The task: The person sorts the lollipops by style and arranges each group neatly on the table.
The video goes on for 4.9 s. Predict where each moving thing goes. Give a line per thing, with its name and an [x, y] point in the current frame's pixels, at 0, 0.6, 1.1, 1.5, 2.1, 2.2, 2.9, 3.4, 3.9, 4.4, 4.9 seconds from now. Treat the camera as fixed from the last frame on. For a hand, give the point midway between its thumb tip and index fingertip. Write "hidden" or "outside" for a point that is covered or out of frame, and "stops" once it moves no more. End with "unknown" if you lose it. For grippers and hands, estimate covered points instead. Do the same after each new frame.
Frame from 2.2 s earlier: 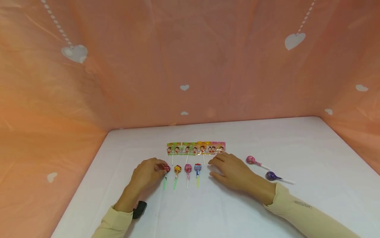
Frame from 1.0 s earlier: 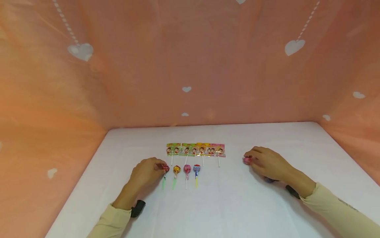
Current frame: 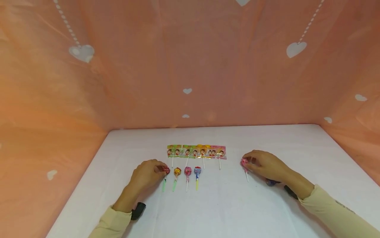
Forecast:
pink round lollipop with white stick: [244, 163] [245, 162] [239, 163] [233, 165] [220, 165] [218, 165] [208, 169] stops
right hand: [241, 162] [242, 161] [236, 163] [229, 164] [216, 164] [215, 165] [204, 168] stops

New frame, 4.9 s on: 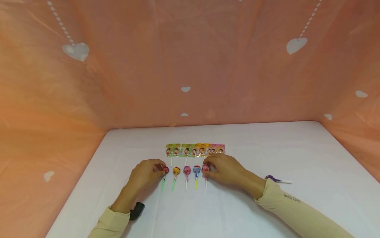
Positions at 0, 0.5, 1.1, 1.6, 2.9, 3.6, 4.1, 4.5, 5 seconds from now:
right hand: [202, 170] [205, 169] [224, 171] [252, 174] [267, 172] [265, 174] stops

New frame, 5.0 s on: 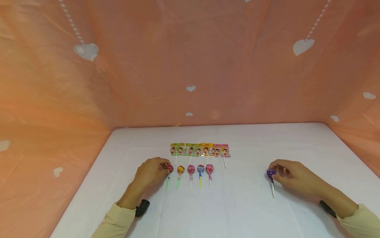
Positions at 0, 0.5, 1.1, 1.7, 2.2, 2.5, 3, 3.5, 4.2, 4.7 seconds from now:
purple round lollipop with white stick: [271, 174] [269, 173] [261, 168] [250, 166] [242, 167] [236, 168] [228, 170] [223, 170] [220, 170] [220, 170]
right hand: [269, 175] [266, 172] [259, 168] [247, 167] [240, 167] [234, 168] [225, 169] [221, 170] [218, 170] [217, 170]

